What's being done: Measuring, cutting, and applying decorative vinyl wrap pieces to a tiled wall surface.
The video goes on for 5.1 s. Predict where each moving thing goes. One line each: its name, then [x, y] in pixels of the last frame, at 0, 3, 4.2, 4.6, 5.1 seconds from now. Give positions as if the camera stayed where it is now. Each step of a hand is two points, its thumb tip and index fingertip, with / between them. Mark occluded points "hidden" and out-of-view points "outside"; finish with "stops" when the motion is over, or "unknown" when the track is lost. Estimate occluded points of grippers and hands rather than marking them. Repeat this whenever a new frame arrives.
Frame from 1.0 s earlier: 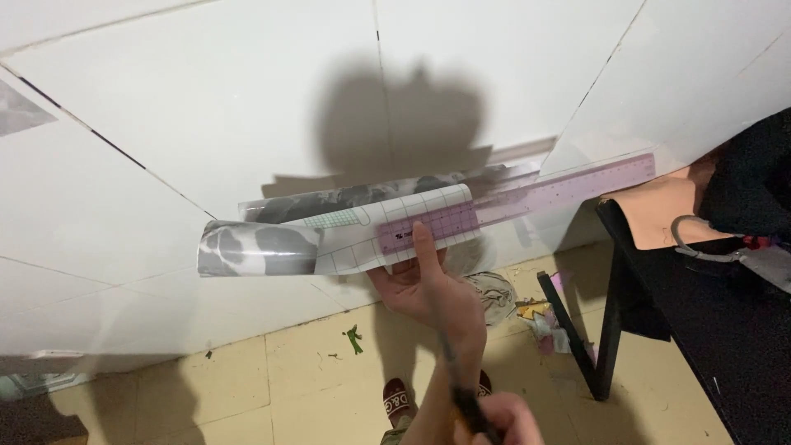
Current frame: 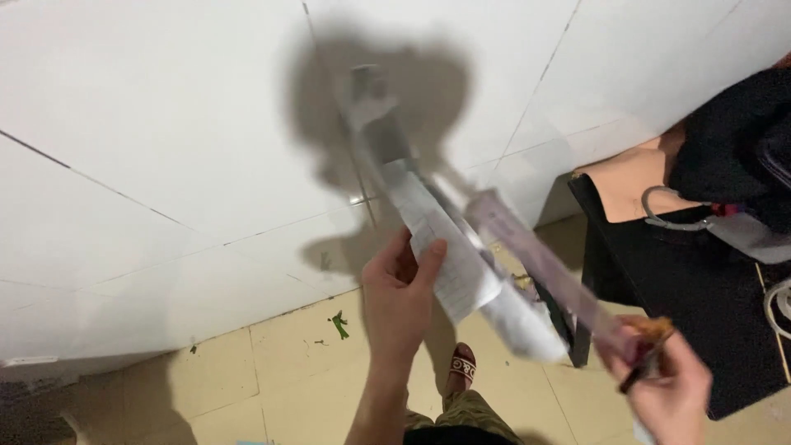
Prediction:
gray marble vinyl sheet with grid backing: [439, 235] [441, 249] [555, 322] [534, 345] [512, 309]
translucent pink ruler: [554, 272] [535, 304] [564, 361] [547, 380] [526, 357]
scissors with orange and black handles: [645, 358] [656, 428] outside outside [589, 406]
left hand: [442, 243]/[433, 220] [408, 306]/[420, 254] [459, 309]/[489, 267] [450, 322]/[472, 267] [433, 303]/[442, 282]
right hand: [601, 356]/[620, 332] [664, 428]/[625, 376] [592, 440]/outside outside [568, 423]/[597, 417]

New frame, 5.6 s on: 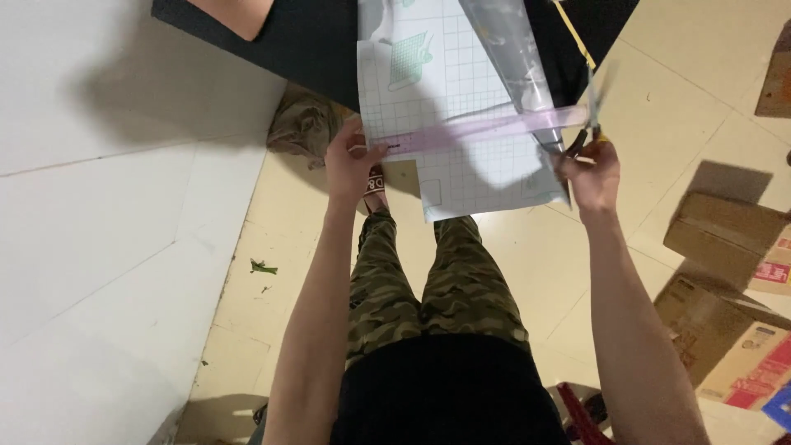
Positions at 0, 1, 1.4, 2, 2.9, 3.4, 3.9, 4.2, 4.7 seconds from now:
gray marble vinyl sheet with grid backing: [460, 96] [447, 80] [456, 76] [462, 71] [457, 75] [461, 73] [461, 75] stops
translucent pink ruler: [480, 129] [472, 119] [435, 128] [443, 127] [451, 136] [454, 136] [460, 134] stops
scissors with orange and black handles: [590, 130] [560, 87] [572, 72] [577, 88] [585, 131] [468, 165] [449, 169] stops
left hand: [384, 141]/[361, 117] [378, 147]/[349, 124] [344, 157]/[336, 144] [364, 140]/[354, 134] [385, 147]/[376, 157] [385, 148]/[370, 155] [377, 149]/[374, 149] [379, 154]/[372, 151] [364, 146]/[378, 151]
right hand: [558, 151]/[570, 145] [554, 116]/[590, 89] [563, 113]/[573, 90] [561, 101]/[567, 107] [536, 165]/[591, 149] [462, 171]/[476, 151] [455, 185]/[457, 155] [460, 183]/[462, 156] [462, 184]/[466, 161]

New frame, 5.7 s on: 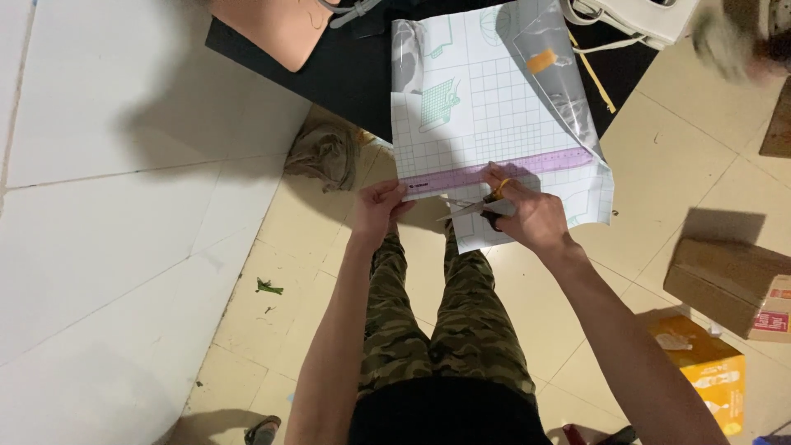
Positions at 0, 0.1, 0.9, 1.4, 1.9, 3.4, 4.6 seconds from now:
scissors with orange and black handles: [480, 206] [480, 207] [507, 314] [482, 294] [473, 288] [472, 277] [473, 257]
right hand: [491, 219]/[495, 197] [490, 217]/[493, 195] [489, 324]/[494, 348] [466, 310]/[476, 334] [458, 290]/[464, 323] [457, 282]/[461, 315] [456, 262]/[470, 298]

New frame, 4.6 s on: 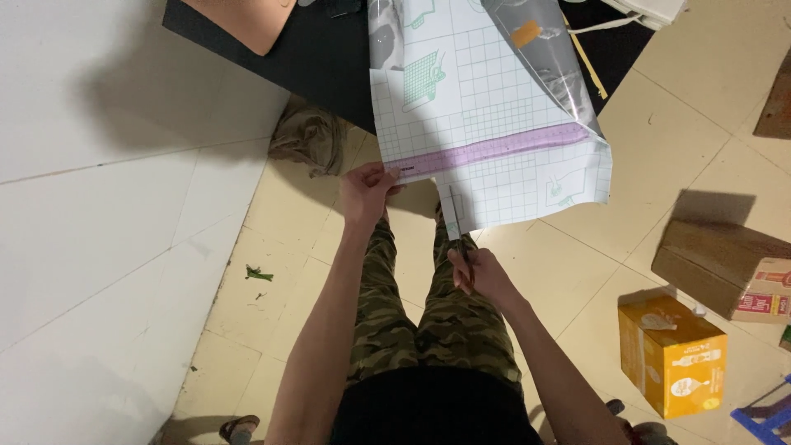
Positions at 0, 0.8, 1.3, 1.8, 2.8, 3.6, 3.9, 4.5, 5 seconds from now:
gray marble vinyl sheet with grid backing: [484, 101] [484, 101] [483, 99] [483, 124] [488, 111] [484, 117] [482, 117] [489, 114] [491, 111]
scissors with orange and black handles: [462, 244] [461, 236] [462, 237] [382, 254] [395, 196] [397, 189] stops
left hand: [397, 169]/[391, 165] [397, 172]/[393, 167] [397, 174]/[394, 168] [388, 179]/[377, 184] [383, 170]/[373, 174] [379, 173]/[369, 177] stops
right hand: [445, 249]/[460, 286] [444, 240]/[457, 274] [454, 243]/[464, 280] [391, 275]/[381, 255] [400, 170]/[379, 187] [394, 172]/[356, 187] [393, 172]/[357, 195] stops

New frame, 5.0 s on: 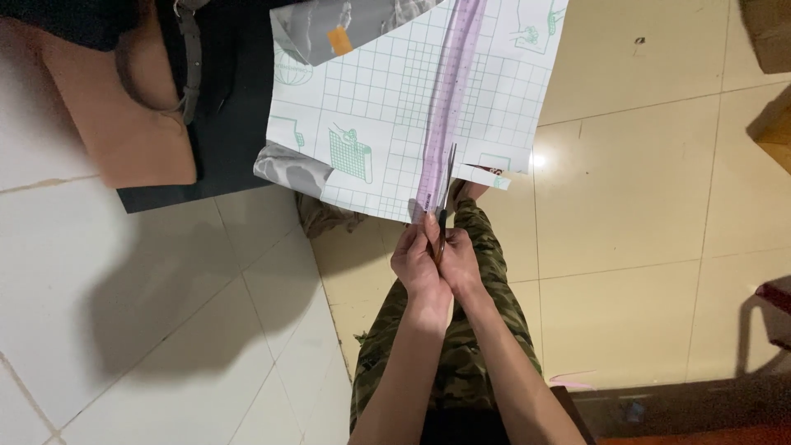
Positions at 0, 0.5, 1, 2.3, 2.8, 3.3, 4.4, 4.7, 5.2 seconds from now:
gray marble vinyl sheet with grid backing: [410, 87] [409, 88] [388, 108] [351, 135] [341, 143] [336, 147] stops
translucent pink ruler: [445, 101] [443, 103] [420, 100] [403, 140] [394, 151] [389, 157] [388, 150] stops
scissors with orange and black handles: [442, 216] [442, 217] [508, 201] [421, 99] [427, 101] [426, 110] [506, 196] [496, 190] [538, 183]
left hand: [424, 226]/[423, 235] [422, 222]/[421, 232] [449, 206]/[452, 209] [402, 235]/[397, 230] [394, 236]/[384, 234] [391, 239]/[388, 230] [390, 228]/[381, 225] stops
right hand: [424, 214]/[435, 259] [421, 218]/[431, 260] [485, 217]/[511, 256] [428, 92]/[410, 89] [415, 76]/[402, 81] [400, 93]/[387, 97] [513, 215]/[533, 200] [509, 217]/[544, 202] [549, 201]/[579, 192]

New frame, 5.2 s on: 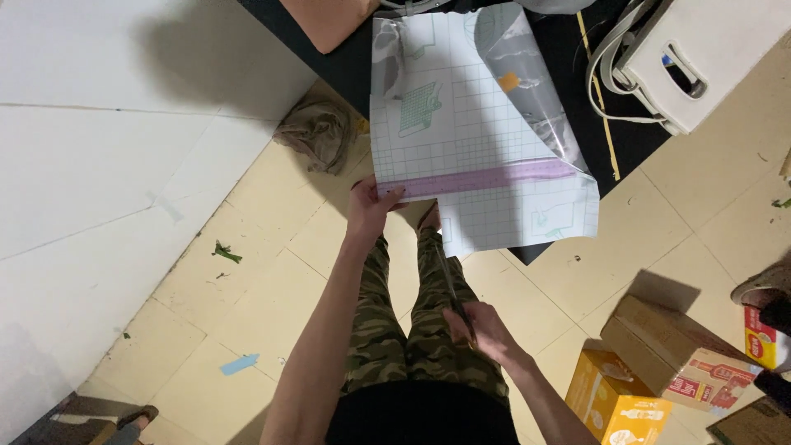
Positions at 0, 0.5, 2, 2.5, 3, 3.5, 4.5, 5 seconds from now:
scissors with orange and black handles: [455, 300] [451, 254] stops
right hand: [443, 311]/[455, 331] [437, 267]/[457, 300] [432, 260]/[449, 290] [432, 263]/[450, 288] stops

